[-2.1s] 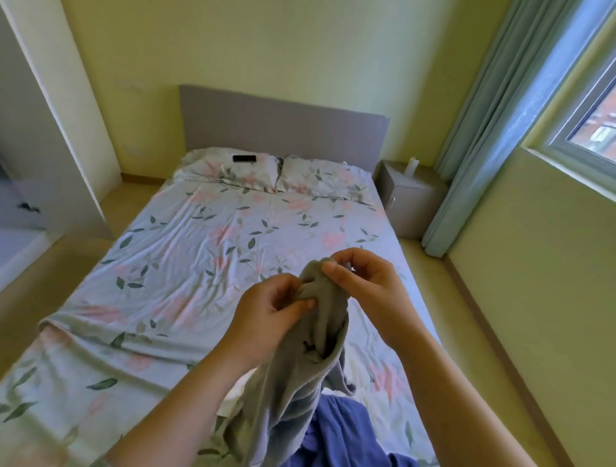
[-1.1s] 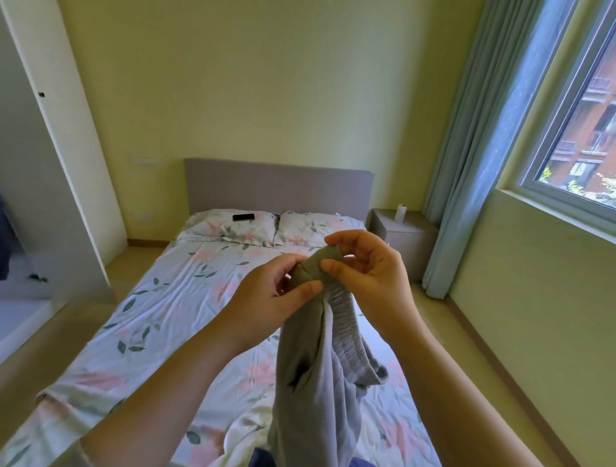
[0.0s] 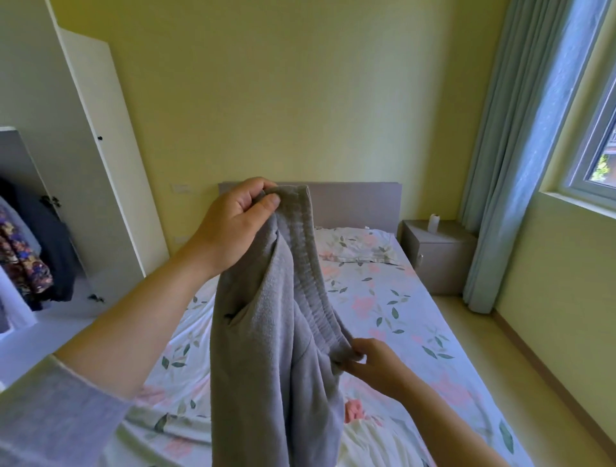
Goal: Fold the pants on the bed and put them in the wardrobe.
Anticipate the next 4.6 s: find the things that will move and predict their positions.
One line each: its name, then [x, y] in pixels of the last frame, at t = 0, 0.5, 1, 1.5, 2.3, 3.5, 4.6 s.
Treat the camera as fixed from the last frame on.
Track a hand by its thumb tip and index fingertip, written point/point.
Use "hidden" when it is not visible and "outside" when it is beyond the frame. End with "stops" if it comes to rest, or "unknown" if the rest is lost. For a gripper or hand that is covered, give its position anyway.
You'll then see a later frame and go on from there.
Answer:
gray shorts: [275, 351] [304, 354] [329, 352] [348, 396] [357, 366] [334, 391] [332, 409]
left hand: [278, 196]/[285, 204] [247, 217]/[255, 225] [242, 249]/[243, 259] [268, 304]/[258, 319] [278, 286]/[287, 296] [332, 304]/[341, 315] [305, 361]/[304, 329]
right hand: [339, 358]/[345, 358] [403, 332]/[409, 325] [443, 300]/[451, 306] [459, 278]/[455, 286] [467, 310]/[448, 307] [343, 316]/[362, 291] [365, 355]/[373, 352]

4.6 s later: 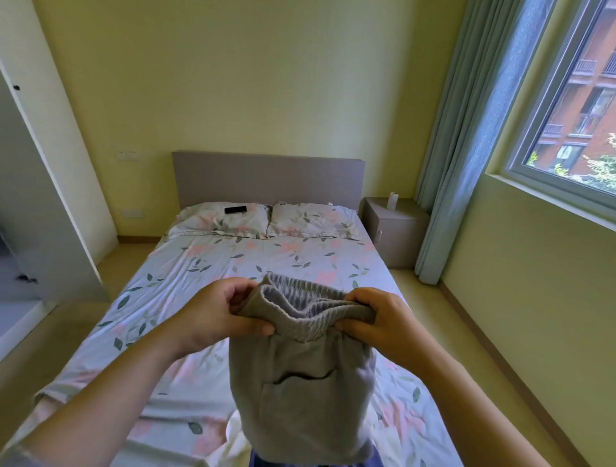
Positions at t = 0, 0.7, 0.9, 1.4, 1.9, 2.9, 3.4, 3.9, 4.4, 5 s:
gray shorts: [303, 376] [283, 388] [309, 386] [329, 419] [490, 461] outside [534, 451] [485, 432] [488, 447] outside
left hand: [277, 332]/[274, 300] [287, 309]/[281, 302] [284, 322]/[276, 316] [317, 347]/[306, 346] [450, 387]/[448, 393] outside/[546, 456] [483, 403]/[476, 398] [441, 374]/[432, 371] [454, 411]/[451, 400] outside
right hand: [335, 323]/[343, 320] [355, 352]/[361, 347] [360, 343]/[366, 328] [395, 375]/[397, 354] [535, 407]/[533, 385] outside [535, 402]/[530, 392] [482, 375]/[478, 370] [494, 415]/[487, 404] outside

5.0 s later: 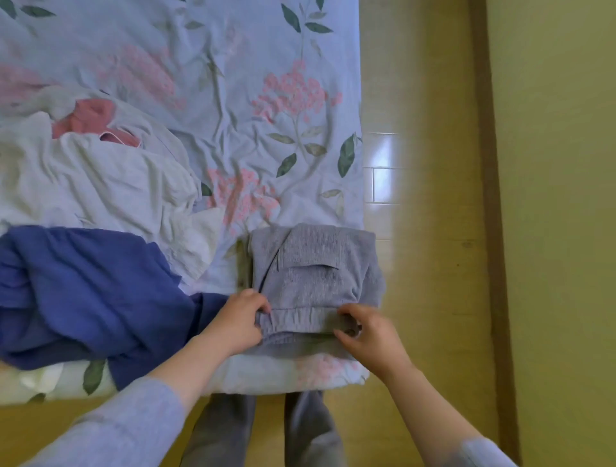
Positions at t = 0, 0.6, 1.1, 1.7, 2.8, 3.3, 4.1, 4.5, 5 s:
left hand: [256, 325]/[269, 313] [281, 231]/[274, 220] [248, 213]/[244, 232] [280, 271]/[267, 269] unknown
right hand: [339, 330]/[338, 315] [368, 251]/[381, 247] [385, 239]/[382, 245] [355, 269]/[362, 272] unknown

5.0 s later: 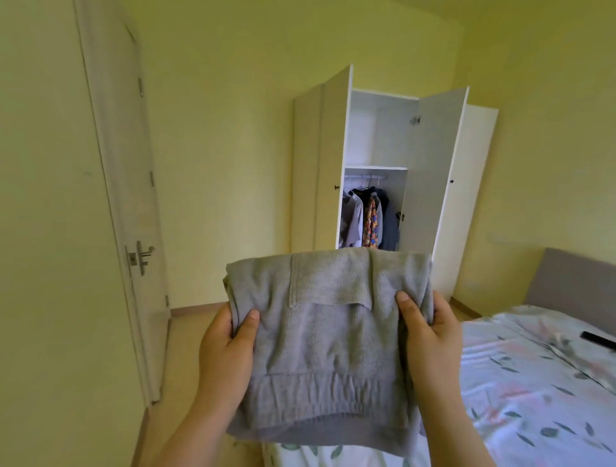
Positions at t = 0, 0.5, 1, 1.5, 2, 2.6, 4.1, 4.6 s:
gray shorts: [329, 347] [251, 300] [250, 265] [247, 244] [254, 235] [298, 234] [397, 234] [434, 235]
left hand: [254, 308]/[262, 304] [207, 281]/[210, 276] [221, 252]/[224, 249] [226, 235]/[229, 235] [242, 227]/[244, 225] [294, 225]/[295, 224] [398, 227]/[398, 227] [440, 231]/[439, 230]
right hand: [402, 294]/[399, 294] [300, 270]/[297, 267] [283, 245]/[283, 241] [273, 228]/[272, 225] [277, 225]/[275, 224] [321, 228]/[318, 224] [415, 227]/[412, 225] [452, 230]/[448, 224]

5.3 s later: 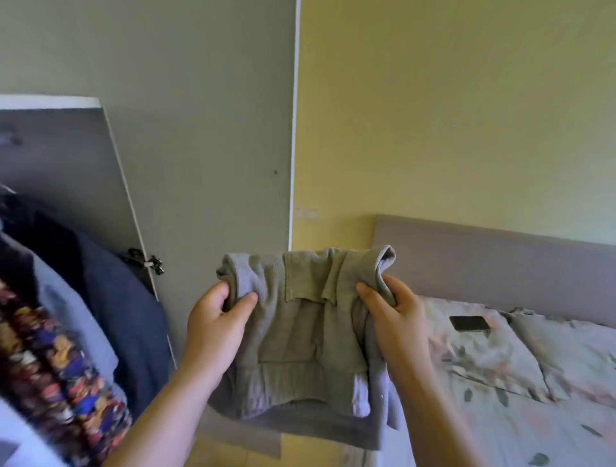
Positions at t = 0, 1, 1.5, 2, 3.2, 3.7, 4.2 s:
gray shorts: [308, 345] [75, 146] outside [2, 105] outside outside outside
left hand: [251, 293]/[256, 295] outside outside outside outside outside outside
right hand: [361, 287]/[360, 294] [128, 74]/[119, 64] outside [35, 75]/[47, 51] outside outside outside

